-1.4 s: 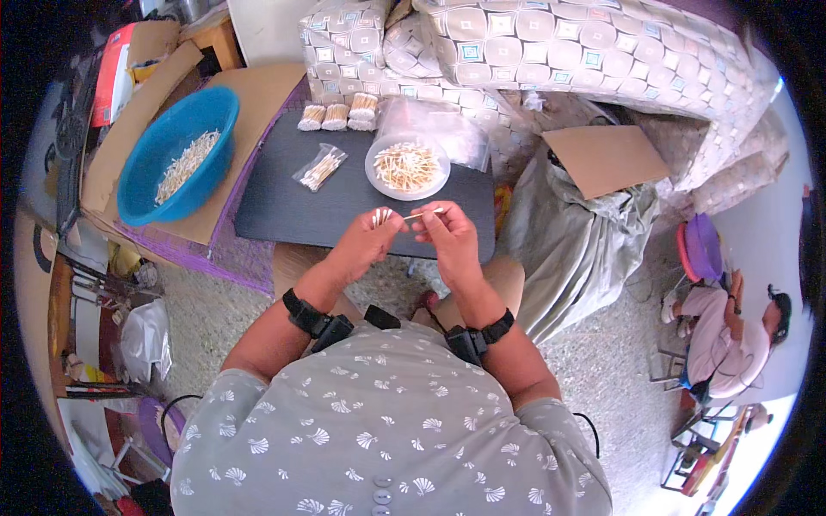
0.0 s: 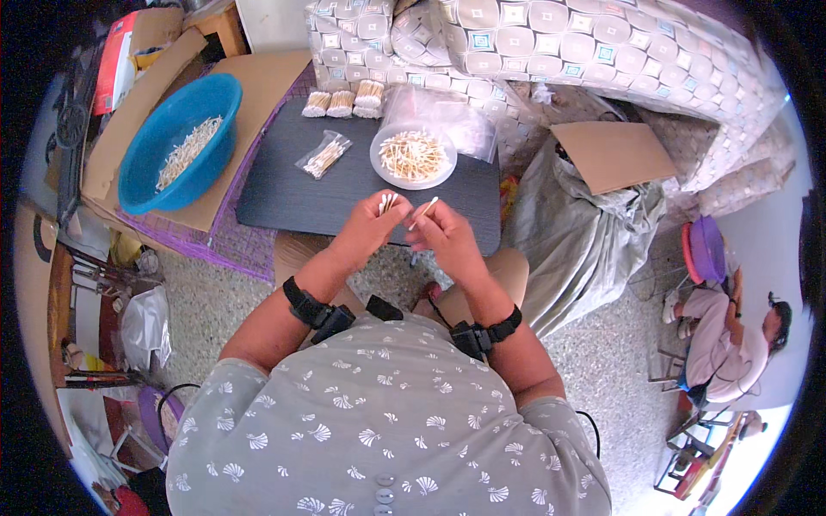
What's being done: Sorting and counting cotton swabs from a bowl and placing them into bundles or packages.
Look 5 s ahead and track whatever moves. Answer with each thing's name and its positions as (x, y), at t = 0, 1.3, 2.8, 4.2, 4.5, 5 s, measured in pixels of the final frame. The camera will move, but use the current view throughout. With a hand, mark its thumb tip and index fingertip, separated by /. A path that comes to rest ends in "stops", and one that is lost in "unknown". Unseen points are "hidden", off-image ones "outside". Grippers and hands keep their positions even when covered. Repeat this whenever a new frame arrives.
small bunch of cotton swabs: (387, 203) (349, 166) (363, 183) (393, 199) (427, 195) (393, 192)
wooden cotton swab: (423, 213) hidden (448, 154) (442, 202) (446, 221) (412, 210)
left hand: (408, 211)/(407, 217) (359, 167)/(372, 173) (364, 184)/(361, 182) (421, 205)/(423, 205) (449, 199)/(456, 201) (408, 190)/(418, 205)
right hand: (420, 217)/(416, 219) (635, 471)/(630, 495) (444, 160)/(445, 156) (438, 204)/(435, 200) (447, 218)/(445, 221) (435, 228)/(436, 222)

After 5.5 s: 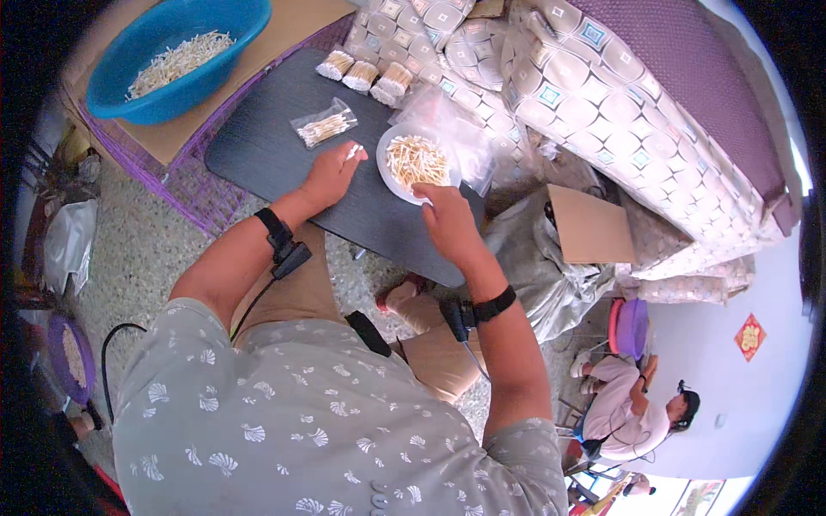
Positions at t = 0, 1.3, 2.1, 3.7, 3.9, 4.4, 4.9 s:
small bunch of cotton swabs: (354, 152) (365, 168) (366, 169) (346, 156) (351, 143) (371, 190) (365, 201)
wooden cotton swab: hidden hidden hidden (453, 183) (453, 190) (395, 207) (394, 217)
left hand: (361, 155)/(360, 154) (368, 170)/(363, 170) (366, 171)/(366, 170) (354, 161)/(353, 161) (362, 150)/(367, 153) (392, 201)/(397, 204) (385, 209)/(385, 212)
right hand: (427, 206)/(419, 190) (448, 197)/(450, 193) (452, 164)/(454, 159) (461, 179)/(461, 178) (459, 192)/(457, 190) (398, 224)/(392, 221) (406, 221)/(402, 218)

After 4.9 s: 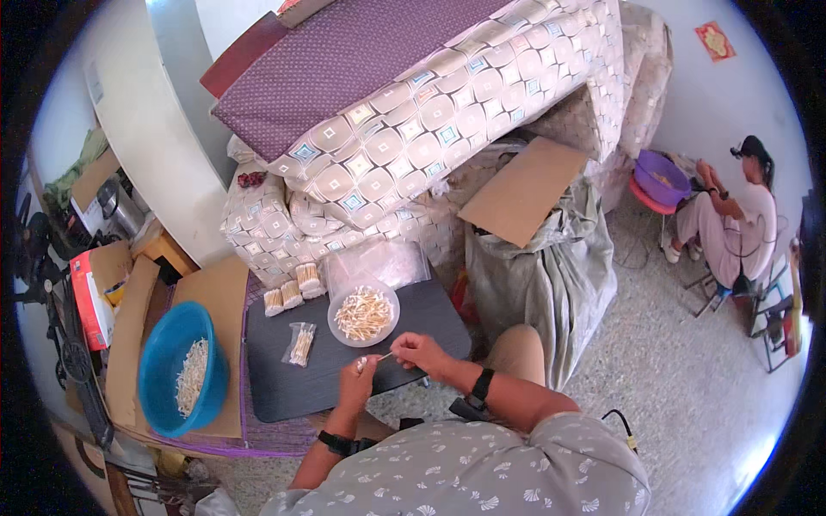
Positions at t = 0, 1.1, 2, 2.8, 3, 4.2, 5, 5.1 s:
small bunch of cotton swabs: (360, 365) (369, 359) (347, 355) (352, 356) (352, 354) (330, 345) (343, 344) (344, 343)
wooden cotton swab: hidden hidden hidden hidden hidden (390, 313) (385, 331) (386, 331)
left hand: (374, 358)/(379, 358) (382, 359)/(388, 372) (351, 355)/(352, 355) (354, 355)/(352, 358) (356, 353)/(353, 356) (344, 339)/(351, 338) (359, 339)/(362, 339) (362, 340)/(364, 336)
right hand: (395, 351)/(393, 350) (389, 356)/(385, 355) (388, 321)/(389, 319) (374, 290)/(377, 286) (373, 288)/(379, 288) (387, 316)/(389, 311) (382, 333)/(384, 329) (383, 333)/(383, 329)

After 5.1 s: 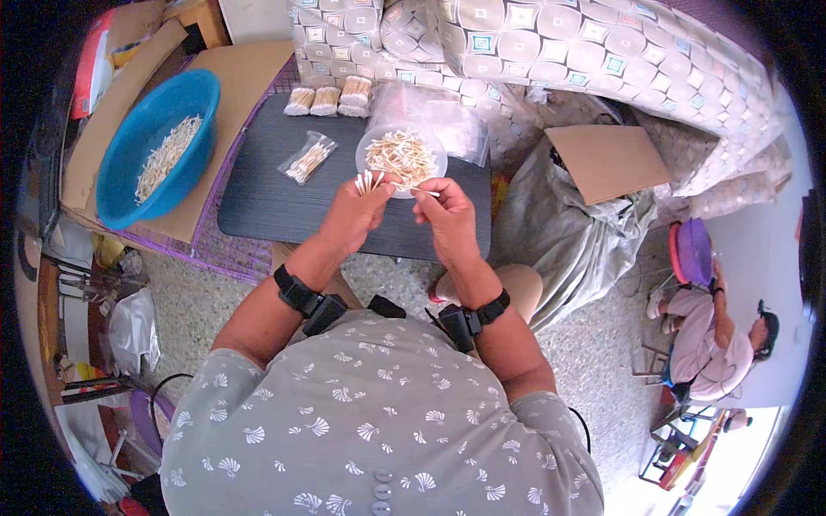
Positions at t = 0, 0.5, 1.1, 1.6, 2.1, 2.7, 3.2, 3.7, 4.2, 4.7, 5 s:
small bunch of cotton swabs: (368, 181) (380, 194) (381, 189) (380, 187) (384, 190) (356, 177) (333, 179) (339, 191) (341, 190) (340, 187) (351, 185)
wooden cotton swab: (423, 192) (416, 194) (408, 200) (409, 201) (405, 205) hidden hidden hidden hidden hidden hidden
wooden cotton swab: hidden hidden hidden hidden hidden hidden hidden hidden hidden (440, 158) (435, 185)
left hand: (391, 187)/(394, 184) (403, 200)/(405, 200) (405, 194)/(412, 196) (402, 191)/(409, 194) (402, 189)/(414, 203) (371, 173)/(386, 181) (342, 176)/(341, 180) (347, 189)/(342, 189) (347, 188)/(342, 191) (350, 185)/(341, 186) (375, 185)/(385, 187)
right hand: (419, 193)/(421, 189) (415, 197)/(415, 195) (407, 214)/(410, 215) (410, 211)/(413, 210) (407, 213)/(415, 209) (409, 212)/(411, 205) (422, 197)/(421, 191) (421, 144)/(422, 128) (415, 135)/(416, 131) (443, 154)/(441, 151) (441, 186)/(439, 183)

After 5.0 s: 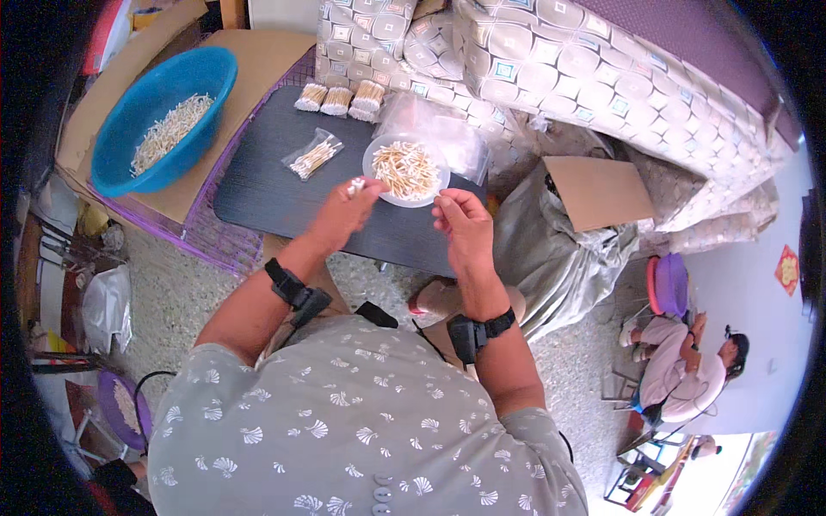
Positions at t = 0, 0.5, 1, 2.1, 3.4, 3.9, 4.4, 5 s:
small bunch of cotton swabs: (355, 187) (364, 196) (365, 209) (391, 236) (395, 237) (394, 239) (372, 210) (326, 185)
wooden cotton swab: (438, 197) (401, 213) (398, 225) (420, 233) hidden hidden hidden hidden
left hand: (380, 190)/(387, 193) (395, 202)/(398, 206) (395, 213)/(401, 217) (408, 248)/(404, 258) (408, 245)/(398, 257) (409, 247)/(399, 260) (388, 220)/(384, 232) (334, 185)/(329, 186)
right hand: (443, 199)/(441, 195) (412, 224)/(408, 221) (402, 234)/(396, 234) (420, 236)/(428, 223) (411, 242)/(408, 230) (405, 243)/(404, 234) (409, 234)/(406, 225) (429, 204)/(429, 194)

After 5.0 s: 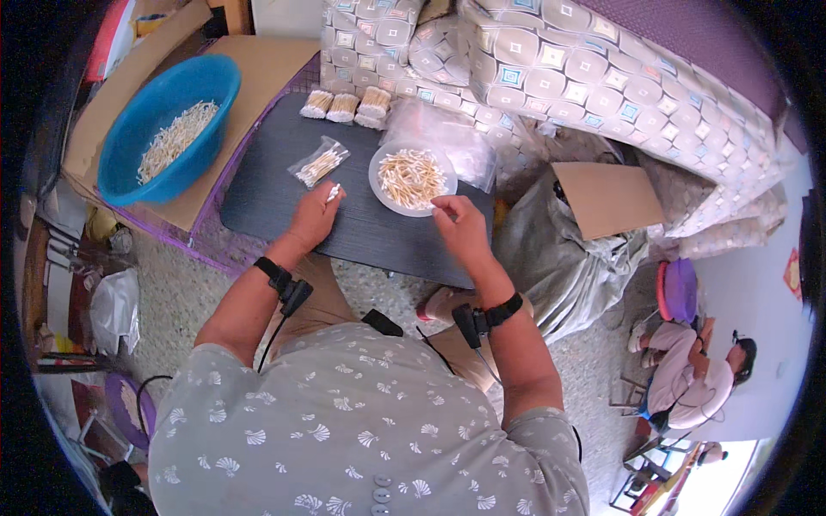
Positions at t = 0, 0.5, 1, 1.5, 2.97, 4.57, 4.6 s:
small bunch of cotton swabs: (333, 193) (337, 200) (337, 199) (333, 183) (398, 216) (395, 225) (394, 225)
wooden cotton swab: hidden (434, 182) (432, 178) (418, 209) (413, 241) (434, 241) (434, 241)
left hand: (342, 193)/(336, 194) (344, 199)/(339, 199) (341, 203)/(341, 198) (350, 184)/(354, 185) (419, 222)/(423, 236) (414, 232)/(416, 241) (414, 232)/(416, 241)
right hand: (437, 213)/(437, 203) (434, 187)/(431, 177) (427, 179)/(427, 175) (421, 202)/(418, 207) (410, 253)/(412, 256) (430, 240)/(429, 240) (431, 239)/(429, 240)

